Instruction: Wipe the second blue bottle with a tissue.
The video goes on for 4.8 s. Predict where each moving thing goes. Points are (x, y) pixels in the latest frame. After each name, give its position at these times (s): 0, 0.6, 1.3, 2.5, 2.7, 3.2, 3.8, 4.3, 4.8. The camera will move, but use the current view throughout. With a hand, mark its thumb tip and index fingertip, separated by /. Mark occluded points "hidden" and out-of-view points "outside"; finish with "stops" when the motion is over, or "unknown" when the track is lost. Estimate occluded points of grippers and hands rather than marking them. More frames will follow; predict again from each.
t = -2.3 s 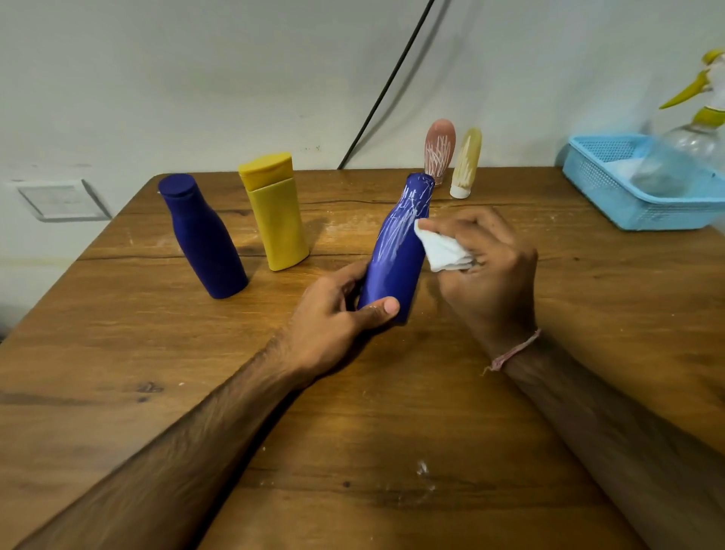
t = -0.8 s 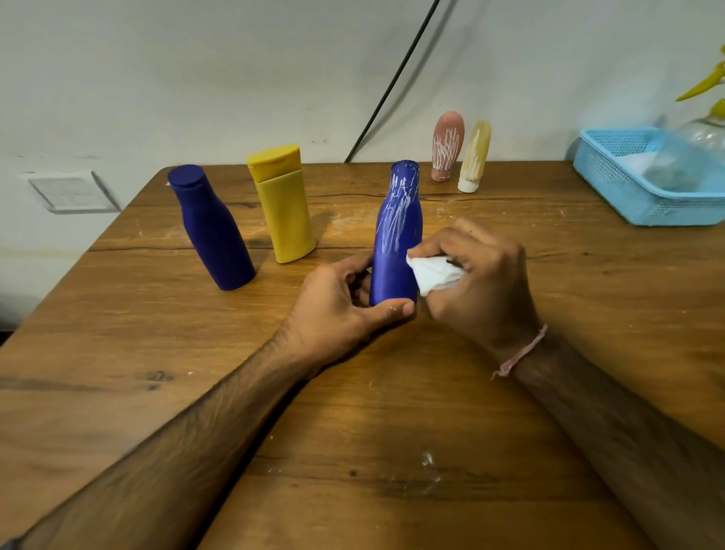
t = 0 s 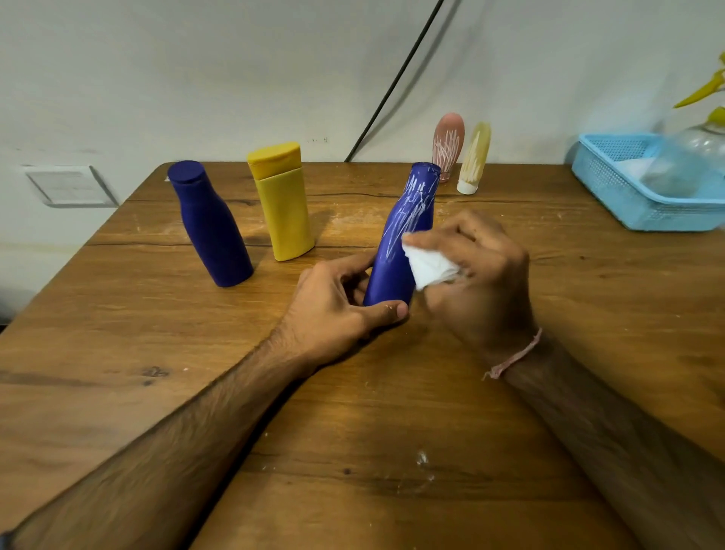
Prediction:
white folded tissue: (428, 265) (450, 248) (428, 268) (414, 274) (411, 286) (434, 255) (463, 236) (470, 231) (445, 250)
left hand: (411, 308)/(401, 263) (408, 313)/(402, 266) (414, 311)/(405, 265) (410, 308)/(402, 257) (407, 304)/(404, 272) (400, 297)/(391, 240) (400, 291)/(386, 240) (391, 292)/(384, 251) (388, 281)/(397, 254)
right hand: (426, 261)/(422, 236) (440, 245)/(437, 217) (434, 254)/(426, 226) (420, 264)/(409, 236) (414, 274)/(402, 244) (420, 250)/(418, 222) (453, 237)/(452, 199) (467, 229)/(466, 190) (457, 235)/(449, 200)

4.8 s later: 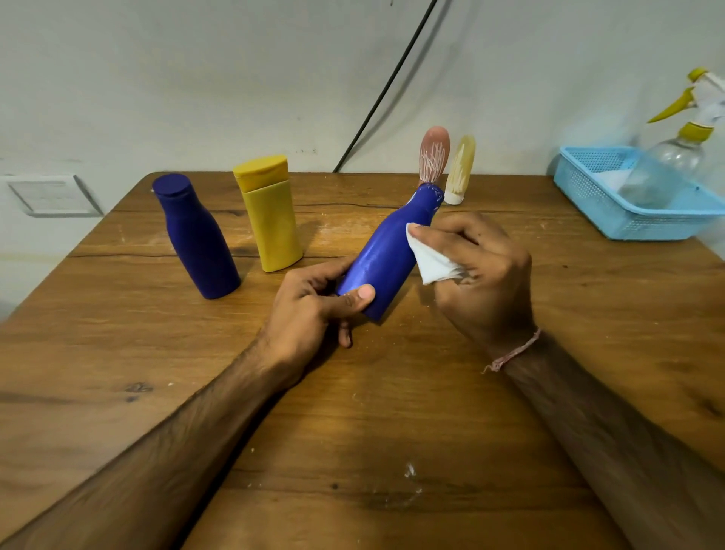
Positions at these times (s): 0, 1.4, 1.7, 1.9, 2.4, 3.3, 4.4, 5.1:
blue plastic bottle: (389, 254) (360, 219) (369, 239) (371, 240) (370, 237) (378, 253) (365, 265) (375, 272)
white folded tissue: (432, 261) hidden (387, 289) (399, 274) (379, 289) (402, 268) (429, 261) (430, 258)
left hand: (375, 292)/(384, 265) (350, 247)/(370, 284) (344, 253)/(371, 279) (342, 258)/(382, 292) (352, 279)/(381, 277) (350, 283)/(386, 275) (321, 266)/(369, 278) (355, 287)/(373, 293)

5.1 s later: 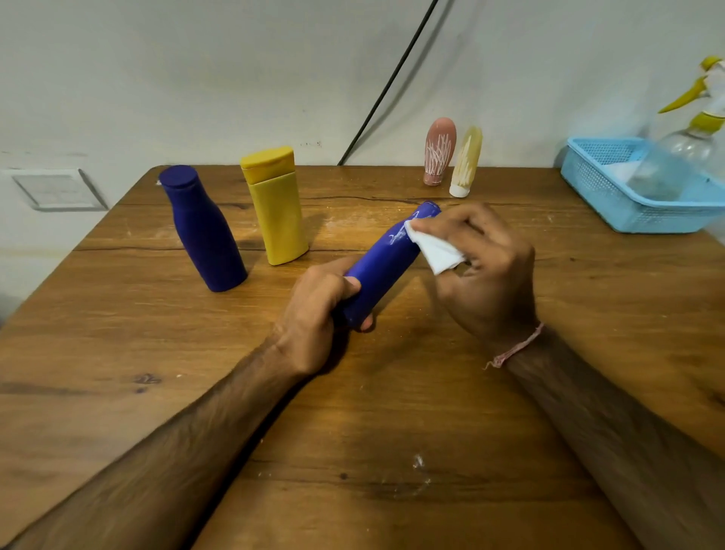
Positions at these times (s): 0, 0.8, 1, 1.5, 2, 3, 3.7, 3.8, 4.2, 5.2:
blue plastic bottle: (383, 264) (394, 253) (394, 249) (399, 249) (381, 232) (381, 259) (377, 244) (383, 244) (387, 247) (378, 254)
white folded tissue: (437, 251) (439, 255) (443, 246) (445, 249) (418, 264) (428, 263) (411, 278) (431, 260) (418, 269) (465, 239)
left hand: (363, 279)/(380, 286) (379, 286)/(380, 229) (375, 278)/(385, 238) (380, 287)/(379, 230) (365, 280)/(380, 235) (382, 256)/(377, 286) (381, 307)/(394, 273) (381, 312)/(399, 267) (386, 316)/(401, 275) (349, 310)/(373, 273)
right hand: (432, 245)/(428, 214) (436, 250)/(424, 217) (436, 238)/(429, 208) (436, 243)/(429, 213) (403, 260)/(407, 221) (430, 242)/(420, 215) (404, 252)/(408, 219) (423, 237)/(426, 207) (413, 260)/(408, 225) (449, 235)/(437, 208)

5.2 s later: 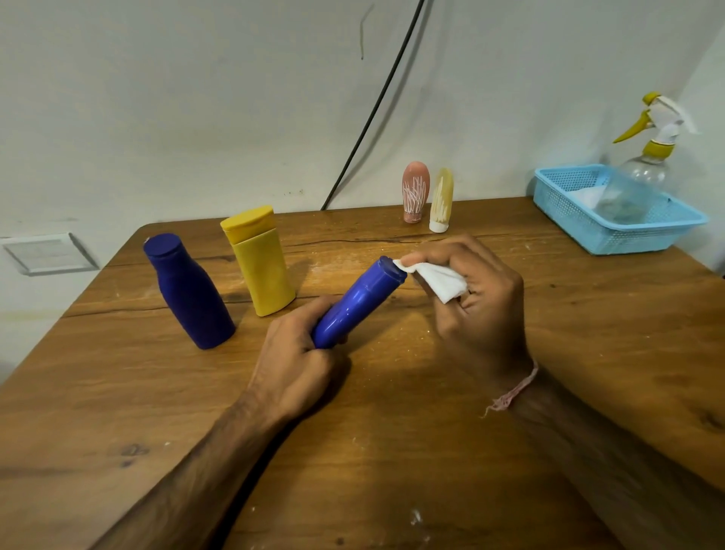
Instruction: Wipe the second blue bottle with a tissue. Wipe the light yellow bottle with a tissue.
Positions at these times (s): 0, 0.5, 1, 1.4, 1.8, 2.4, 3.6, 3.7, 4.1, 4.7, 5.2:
blue plastic bottle: (358, 304) (356, 307) (300, 288) stops
white folded tissue: (442, 280) (430, 285) (422, 292) (421, 301) (465, 302) (516, 269) (509, 277) (497, 285) (472, 310) (465, 311) (451, 303)
small light yellow bottle with white cap: (442, 200) (442, 200) (442, 200) (442, 200) (442, 200) (442, 200) (419, 294) (410, 296) (394, 301) (390, 308) (392, 309)
left hand: (337, 359)/(358, 319) (341, 361)/(352, 322) (334, 318)/(301, 282) (324, 324)/(291, 290) (327, 360)/(291, 340) (444, 220)/(417, 205) (415, 300)/(409, 299) (399, 291)/(392, 293) (406, 295)/(410, 301) (399, 330)/(421, 296) (384, 308)/(414, 297)
right hand: (427, 277)/(412, 253) (424, 277)/(402, 253) (417, 287)/(410, 275) (416, 296)/(414, 279) (463, 295)/(455, 287) (516, 256)/(509, 255) (511, 270)/(510, 264) (494, 279)/(494, 274) (462, 303)/(459, 301) (448, 307)/(455, 285) (440, 300)/(434, 277)

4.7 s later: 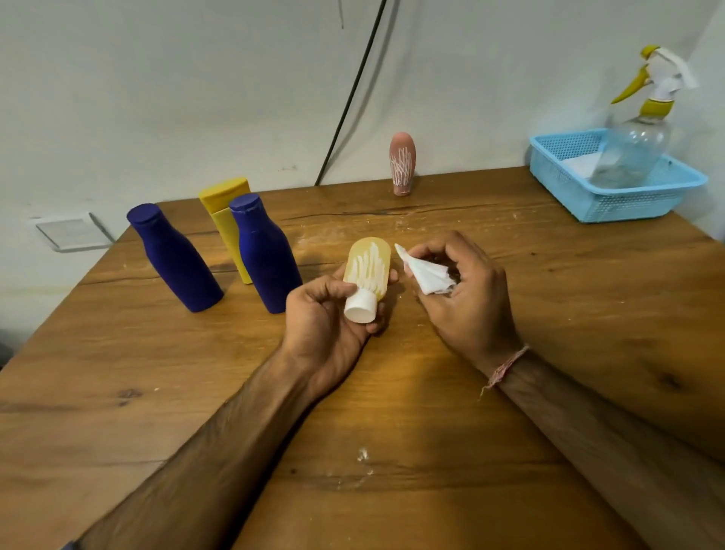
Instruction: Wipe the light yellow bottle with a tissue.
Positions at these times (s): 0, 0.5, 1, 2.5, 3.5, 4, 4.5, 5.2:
white folded tissue: (428, 274) (417, 268) (406, 299) (405, 293) (406, 299) (424, 268) (411, 288) (422, 267)
small light yellow bottle with white cap: (367, 276) (370, 277) (370, 277) (377, 270) (380, 269) (382, 275) (383, 275) (390, 276)
left hand: (360, 291)/(389, 262) (352, 273)/(384, 263) (352, 273)/(380, 267) (354, 268)/(382, 265) (349, 272)/(373, 251) (355, 277)/(381, 254) (363, 287)/(388, 251) (373, 318)/(398, 250)
right hand: (413, 271)/(418, 250) (407, 266)/(401, 243) (400, 285)/(391, 266) (390, 291)/(385, 273) (398, 290)/(387, 272) (413, 270)/(405, 246) (402, 280)/(392, 258) (410, 273)/(397, 248)

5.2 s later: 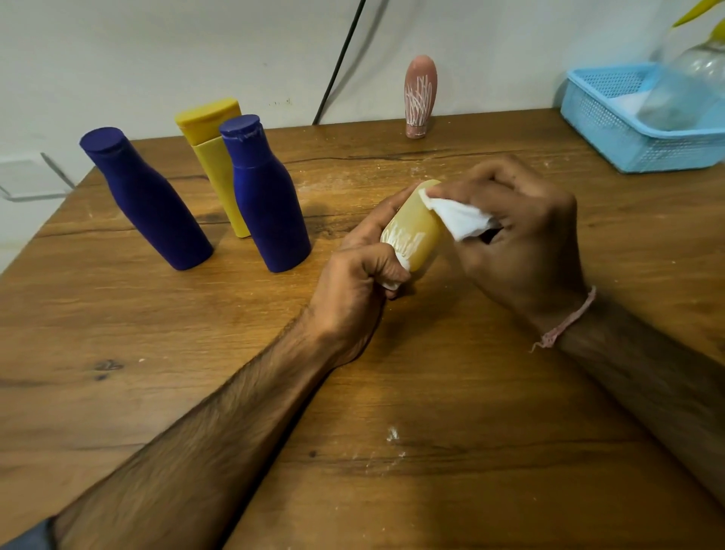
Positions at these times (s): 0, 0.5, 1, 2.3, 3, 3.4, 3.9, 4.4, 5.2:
white folded tissue: (460, 217) (450, 235) (433, 268) (459, 221) (474, 197) (460, 212) (465, 217) (452, 237) (438, 256)
small light yellow bottle with white cap: (412, 229) (407, 227) (406, 222) (404, 215) (417, 215) (419, 215) (425, 225) (419, 224) (415, 217)
left hand: (403, 277)/(428, 197) (398, 270)/(422, 199) (397, 264)/(421, 196) (377, 218)/(404, 206) (401, 235)/(426, 218) (411, 251)/(430, 215) (415, 257)/(432, 217) (417, 256)/(433, 217) (407, 255)/(428, 224)
right hand: (445, 224)/(430, 193) (439, 234)/(419, 207) (432, 244)/(409, 222) (455, 205)/(437, 180) (464, 183)/(465, 153) (459, 204)/(451, 173) (452, 207)/(441, 186) (435, 222)/(428, 203) (430, 232)/(422, 218)

